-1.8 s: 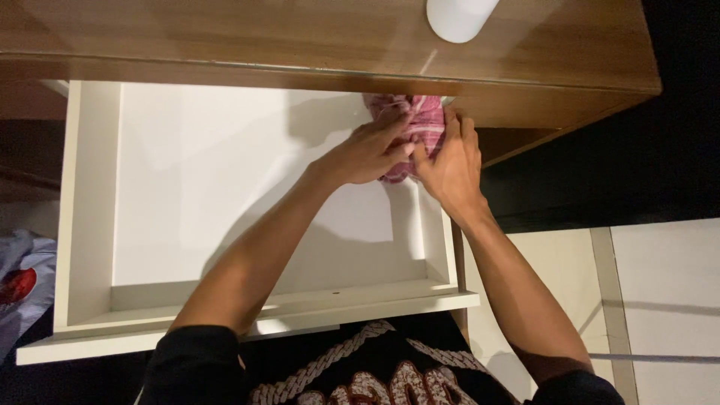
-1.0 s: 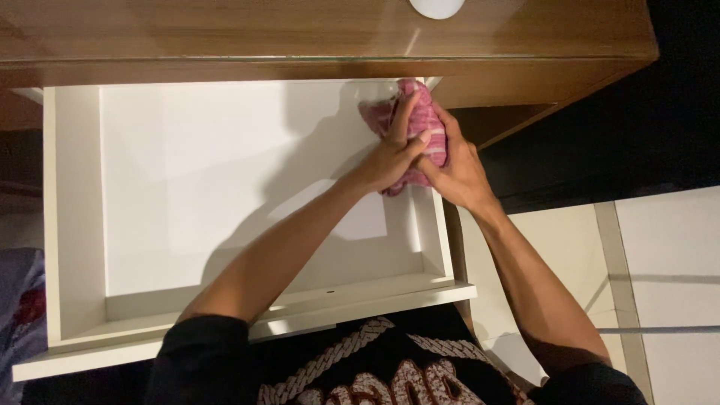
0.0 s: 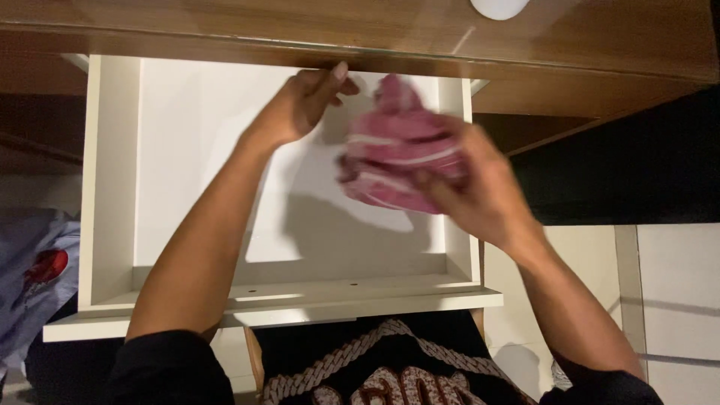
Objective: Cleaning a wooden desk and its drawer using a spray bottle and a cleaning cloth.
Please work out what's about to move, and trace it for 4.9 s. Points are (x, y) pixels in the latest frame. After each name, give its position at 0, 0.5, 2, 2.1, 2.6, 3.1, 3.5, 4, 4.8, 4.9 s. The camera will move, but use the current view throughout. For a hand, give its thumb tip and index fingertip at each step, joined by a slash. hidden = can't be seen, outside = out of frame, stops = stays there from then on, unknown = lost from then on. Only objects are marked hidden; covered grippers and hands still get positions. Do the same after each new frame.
pink striped cloth: (403, 152) (334, 156) (381, 132) (360, 128) (327, 135) (391, 189) (369, 244) (349, 227) (234, 148) (230, 158)
left hand: (342, 69)/(354, 92) (334, 111)/(324, 107) (297, 99)/(289, 85) (303, 98)/(295, 87) (283, 114)/(259, 105) (363, 136)/(345, 129) (414, 195)/(409, 179) (371, 267)/(384, 219) (239, 130)/(226, 108) (192, 124)/(208, 126)
right hand: (433, 167)/(442, 110) (372, 205)/(338, 151) (362, 140)/(375, 104) (340, 132)/(354, 92) (322, 166)/(318, 122) (365, 203)/(385, 169) (385, 279)/(375, 241) (399, 179)/(401, 172) (392, 178)/(399, 155) (342, 187)/(342, 141)

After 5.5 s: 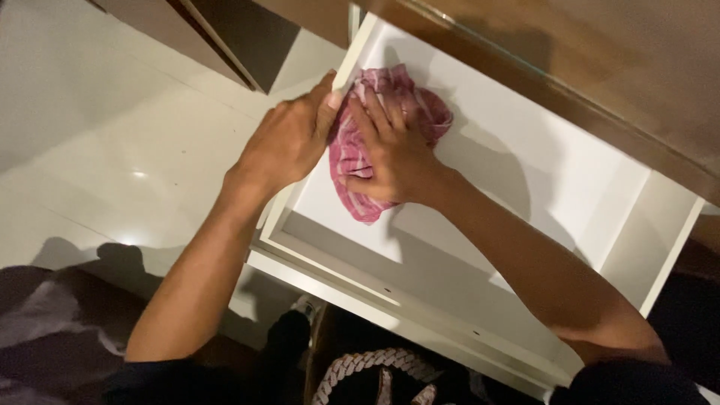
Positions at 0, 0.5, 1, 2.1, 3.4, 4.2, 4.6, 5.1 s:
pink striped cloth: (382, 137) (340, 203) (294, 161) (355, 74) (309, 168) (359, 79) (305, 184) (360, 90)
left hand: (340, 92)/(332, 72) (311, 65)/(313, 86) (146, 54)/(198, 54) (264, 36)/(275, 28) (330, 80)/(326, 50) (322, 78)/(304, 54) (318, 69)/(303, 49) (326, 80)/(311, 53)
right hand: (345, 182)/(357, 98) (345, 251)/(307, 226) (275, 208)/(270, 154) (349, 52)/(392, 29) (299, 220)/(292, 166) (363, 131)/(341, 64) (332, 225)/(275, 202) (344, 138)/(361, 58)

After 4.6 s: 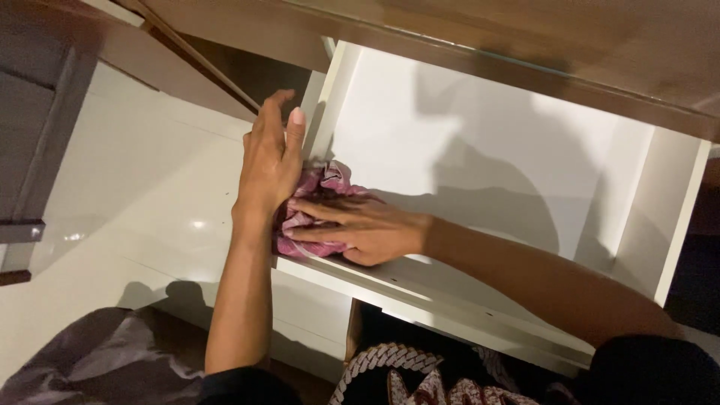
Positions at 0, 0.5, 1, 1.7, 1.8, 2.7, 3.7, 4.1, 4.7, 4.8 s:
pink striped cloth: (319, 211) (353, 115) (333, 210) (329, 234) (337, 231) (363, 126) (364, 166) (417, 232) (449, 218) (456, 233)
left hand: (296, 110)/(287, 95) (308, 117)/(296, 96) (302, 118)/(286, 94) (276, 136)/(269, 121) (285, 139)/(276, 122) (298, 143)/(294, 142) (296, 134)/(292, 141) (289, 129)/(284, 140) (290, 122)/(281, 129) (293, 121)/(283, 127)
right hand: (352, 246)/(294, 233) (349, 162)/(346, 86) (344, 250)/(319, 211) (319, 270)/(340, 265) (325, 277)/(333, 256) (350, 163)/(356, 148) (333, 194)/(322, 173) (424, 258)/(390, 245) (435, 244)/(429, 216) (443, 268)/(427, 238)

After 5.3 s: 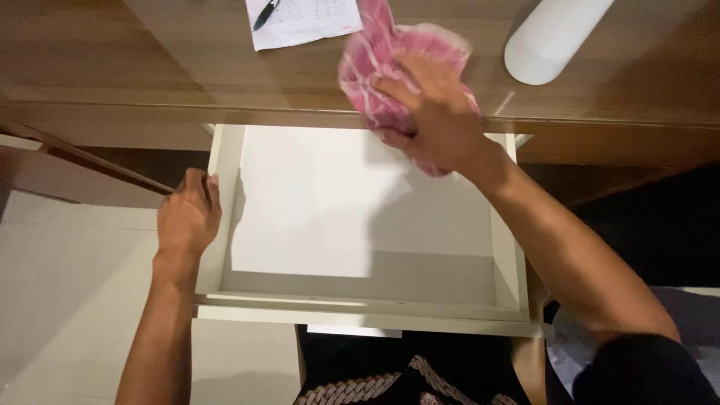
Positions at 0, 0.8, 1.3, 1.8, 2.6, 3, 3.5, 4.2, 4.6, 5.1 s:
pink striped cloth: (399, 81) (201, 167) (230, 181) (136, 93) (249, 134) (155, 65) (173, 75) stops
white sheet of paper: (304, 16) (304, 16) (304, 16) (304, 16) (304, 16) (304, 16) (304, 16) (309, 6) (364, 34) (455, 241)
black pen: (267, 13) (267, 13) (267, 13) (267, 13) (267, 13) (267, 13) (267, 13) (291, 8) (265, 46) (383, 137)
left hand: (211, 183)/(205, 191) (213, 185)/(157, 146) (244, 197)/(192, 157) (146, 99)/(117, 80) (239, 129)/(226, 103) (133, 37)/(89, 28) (297, 60)/(278, 41) (270, 59)/(266, 49) (249, 100)/(243, 86) (338, 155)/(338, 140)
right hand: (373, 133)/(378, 83) (169, 151)/(183, 126) (223, 128)/(212, 127) (380, 31)/(368, 32) (350, 92)/(353, 52) (344, 79)/(348, 40) (378, 77)/(388, 72) (354, 20)/outside (417, 11)/outside (479, 222)/(466, 213)

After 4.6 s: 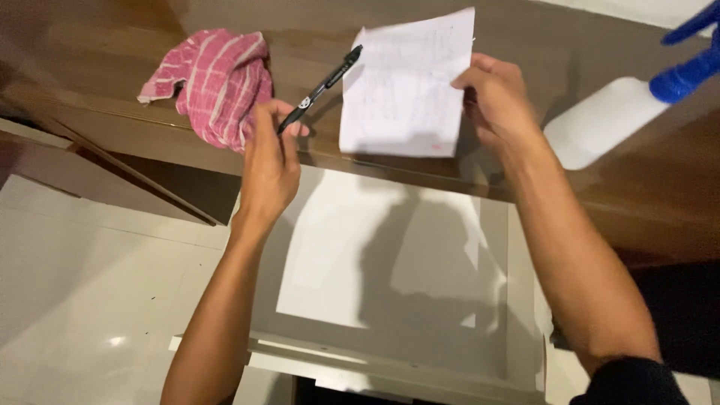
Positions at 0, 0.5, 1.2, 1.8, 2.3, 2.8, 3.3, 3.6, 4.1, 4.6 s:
white sheet of paper: (405, 88) (460, 292) (492, 258) (462, 263) (475, 249) (474, 254) (475, 245) (480, 245) (480, 238) (480, 238)
black pen: (321, 89) (412, 188) (425, 213) (418, 218) (417, 216) (430, 214) (472, 200) (488, 200) hidden hidden
white desk drawer: (377, 287) (377, 287) (377, 287) (377, 287) (377, 287) (377, 287) (377, 287) (377, 287) (379, 256) (394, 245)
left hand: (292, 124)/(289, 111) (359, 187)/(362, 173) (373, 208)/(375, 199) (358, 217)/(384, 199) (358, 219)/(381, 206) (388, 215)/(392, 205) (432, 198)/(436, 193) (434, 199)/(452, 180) (393, 363)/(407, 320) (411, 310)/(414, 287)
right hand: (455, 75)/(444, 56) (477, 272)/(465, 261) (528, 247)/(536, 223) (479, 279)/(479, 255) (462, 258)/(468, 237) (465, 260)/(462, 223) (464, 257)/(463, 228) (465, 256)/(468, 225) (472, 220)/(474, 208) (447, 304)/(442, 208)

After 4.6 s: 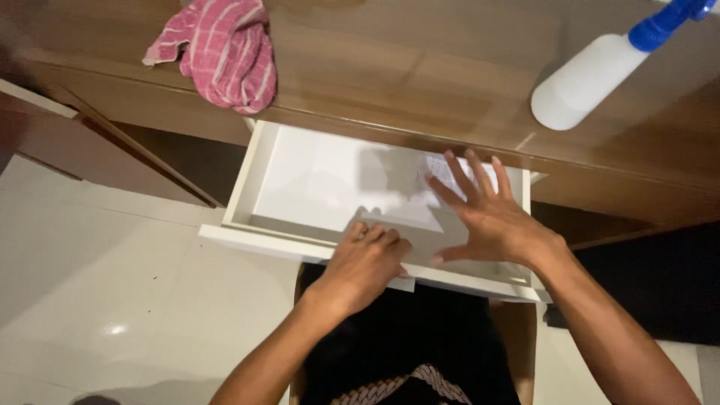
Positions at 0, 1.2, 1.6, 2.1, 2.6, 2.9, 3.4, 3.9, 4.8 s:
pink striped cloth: (223, 52) (223, 52) (223, 52) (308, 77) (349, 97) (490, 126) (658, 282) outside outside
white desk drawer: (380, 211) (398, 164) (408, 175) stops
left hand: (401, 275)/(403, 252) (363, 175)/(356, 134) (277, 79)/(234, 45) (340, 93)/(299, 63) (368, 117)/(332, 90) (465, 159)/(466, 131) (595, 262)/(587, 213) (676, 206)/(682, 164) (633, 187)/(652, 147)
right hand: (435, 266)/(424, 174) (435, 175)/(458, 138) (433, 171)/(455, 136) (445, 156)/(464, 126) (447, 186)/(462, 142) (459, 201)/(497, 161) (585, 293)/(630, 236) (710, 182)/outside outside

